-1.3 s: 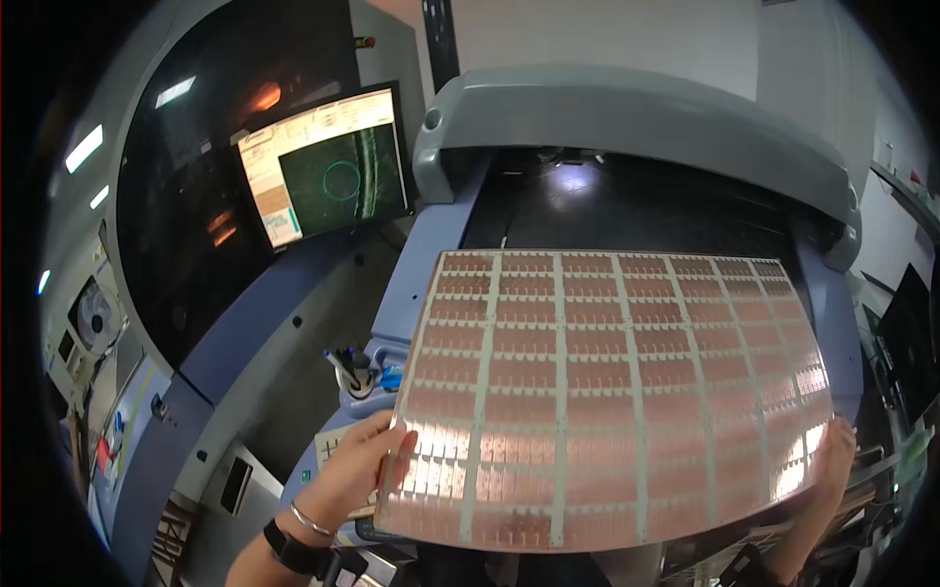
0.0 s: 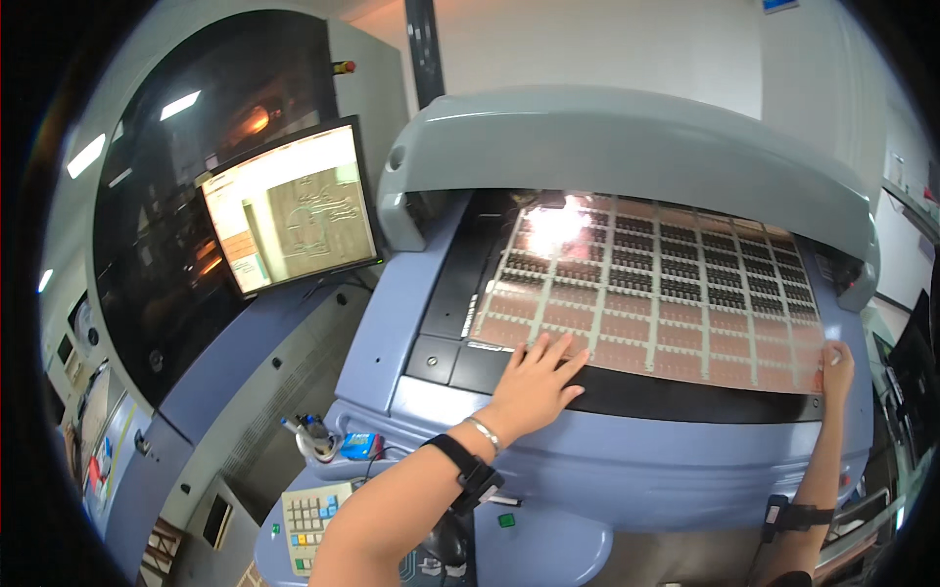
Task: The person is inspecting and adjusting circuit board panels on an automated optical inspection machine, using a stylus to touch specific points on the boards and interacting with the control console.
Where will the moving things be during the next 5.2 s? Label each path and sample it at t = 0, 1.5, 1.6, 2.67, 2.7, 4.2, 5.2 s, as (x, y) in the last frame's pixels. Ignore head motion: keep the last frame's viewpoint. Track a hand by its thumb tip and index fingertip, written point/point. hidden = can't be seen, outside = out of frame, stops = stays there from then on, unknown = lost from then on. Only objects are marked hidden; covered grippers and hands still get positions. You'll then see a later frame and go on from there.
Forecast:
white stylus pen: (834, 357) (797, 354) (789, 352) (784, 337) (781, 336) (623, 455) (454, 528)
left hand: (577, 390)/(585, 352) (588, 395)/(590, 358) (582, 393)/(580, 358) (544, 408)/(546, 370) (547, 422)/(555, 383) (295, 560)/(286, 542) (298, 543)/(290, 522)
right hand: (825, 345)/(825, 349) (790, 341)/(789, 322) (784, 342)/(785, 323) (782, 335)/(781, 312) (780, 334)/(780, 310) (611, 443)/(593, 428) (441, 518)/(422, 515)

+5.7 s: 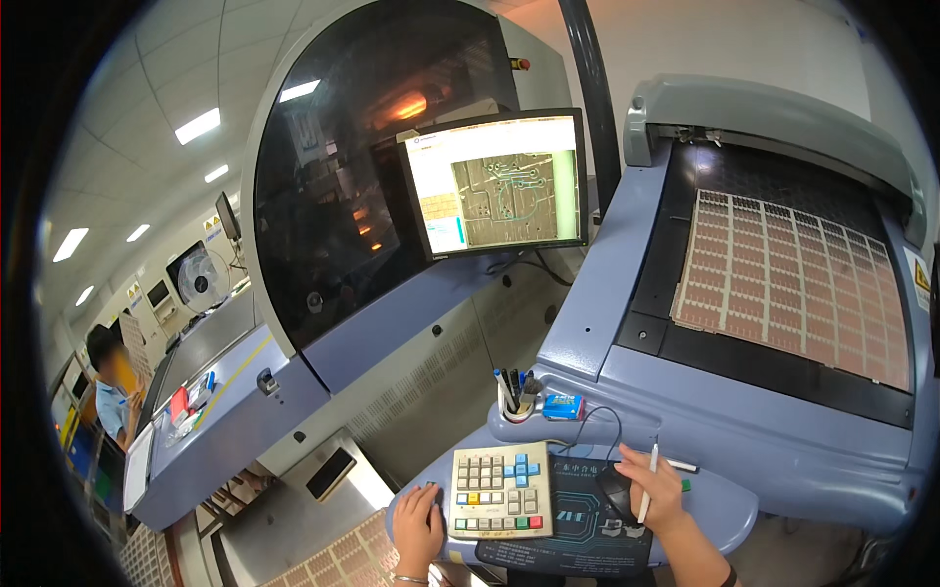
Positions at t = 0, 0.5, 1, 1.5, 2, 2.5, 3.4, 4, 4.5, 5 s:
white stylus pen: (648, 481) (659, 470) (840, 380) (816, 349) (817, 358) (793, 357) (792, 354) (836, 338) hidden hidden
left hand: (435, 508)/(436, 490) (433, 505)/(436, 488) (450, 519)/(469, 502) (621, 450)/(636, 432) (658, 440)/(669, 430) (647, 447)/(654, 440) (645, 487)/(654, 475) outside/(547, 581) outside outside
right hand: (634, 474)/(622, 467) (644, 462)/(633, 454) (828, 376)/(831, 355) (799, 369)/(805, 330) (804, 377)/(804, 339) (793, 365)/(789, 332) (789, 367)/(784, 340) (838, 331)/(830, 313) unknown

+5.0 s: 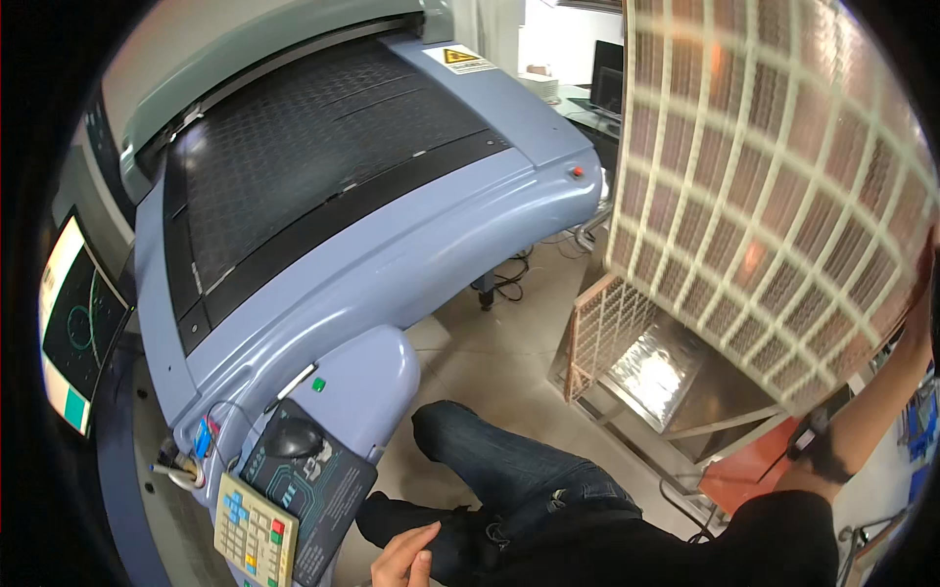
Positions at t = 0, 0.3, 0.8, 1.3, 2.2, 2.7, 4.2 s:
copper circuit board panel: (690, 124) (764, 299) (697, 367) (667, 360) hidden hidden hidden
copper circuit board panel: outside outside outside outside outside outside (328, 118)
white stylus pen: hidden hidden hidden hidden outside (395, 575) hidden
left hand: (427, 551)/(435, 531) (423, 530)/(432, 513) (424, 526)/(432, 511) outside/(429, 575) outside unknown

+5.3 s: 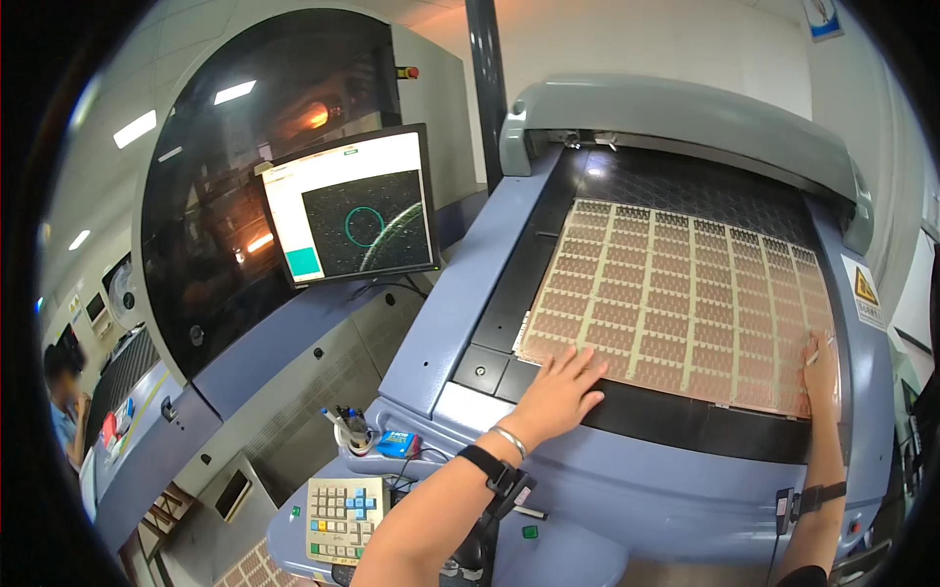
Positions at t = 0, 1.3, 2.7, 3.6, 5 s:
white stylus pen: (812, 355) (625, 306) (612, 300) hidden (548, 542)
left hand: (598, 400)/(607, 366) (316, 564)/(316, 547) (296, 546)/(297, 529) (305, 527)/(304, 510) (320, 526)/(312, 504)
right hand: (812, 347)/(813, 334) (614, 306)/(616, 289) (603, 297)/(599, 281) (793, 351)/(798, 331) (537, 530)/(526, 520)

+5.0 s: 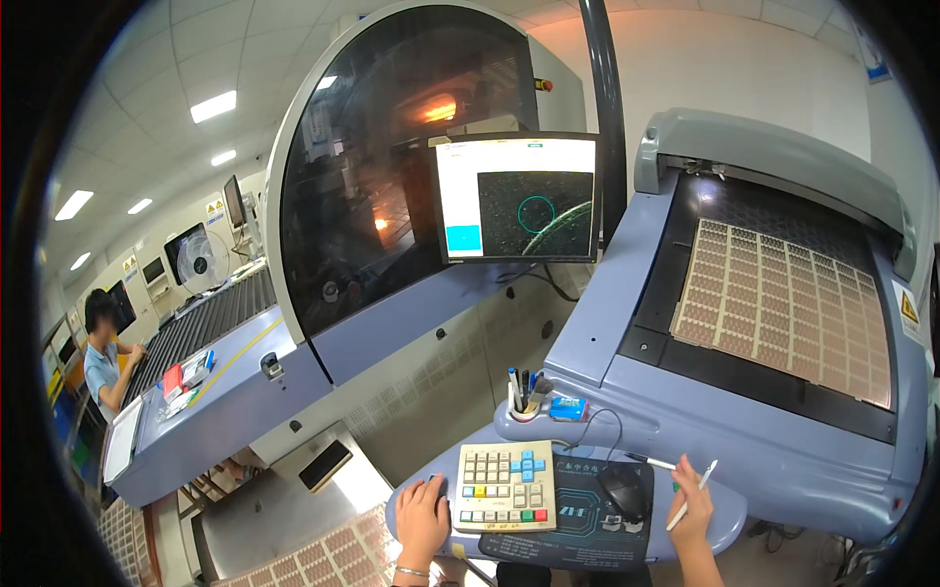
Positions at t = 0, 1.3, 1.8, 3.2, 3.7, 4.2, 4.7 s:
right hand: (682, 485)/(676, 476) (681, 490)/(673, 479) (671, 498)/(663, 481) (671, 493)/(659, 483) stops

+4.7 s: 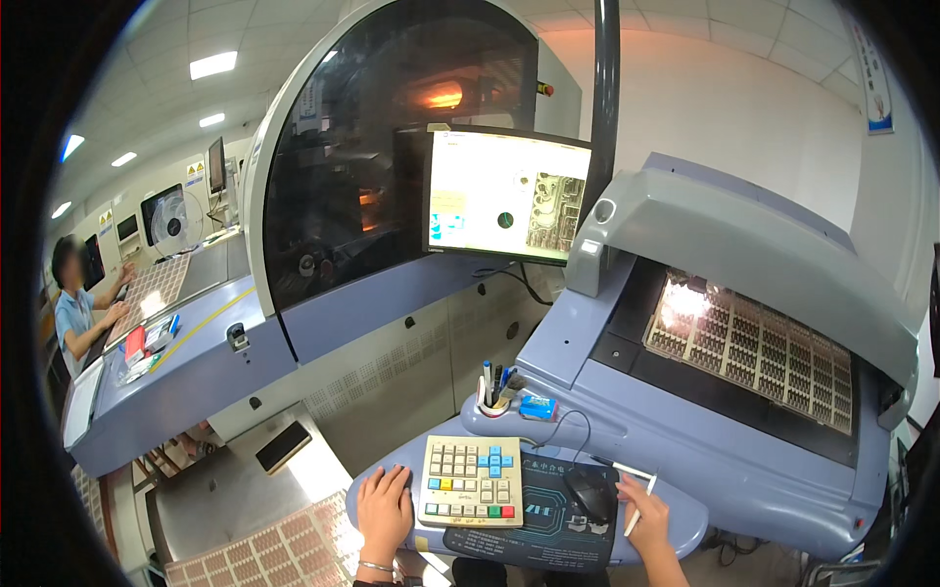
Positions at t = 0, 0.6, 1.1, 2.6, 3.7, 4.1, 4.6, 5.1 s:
white stylus pen: (640, 505) (645, 503) (646, 503) (644, 503) (664, 515) (612, 572) (624, 561) (757, 348)
right hand: (632, 501)/(620, 486) (636, 500)/(627, 484) (635, 500)/(626, 484) (633, 501)/(624, 487) (659, 508)/(641, 497) (589, 578)/(580, 573) (595, 576)/(585, 569) (736, 341)/(736, 342)

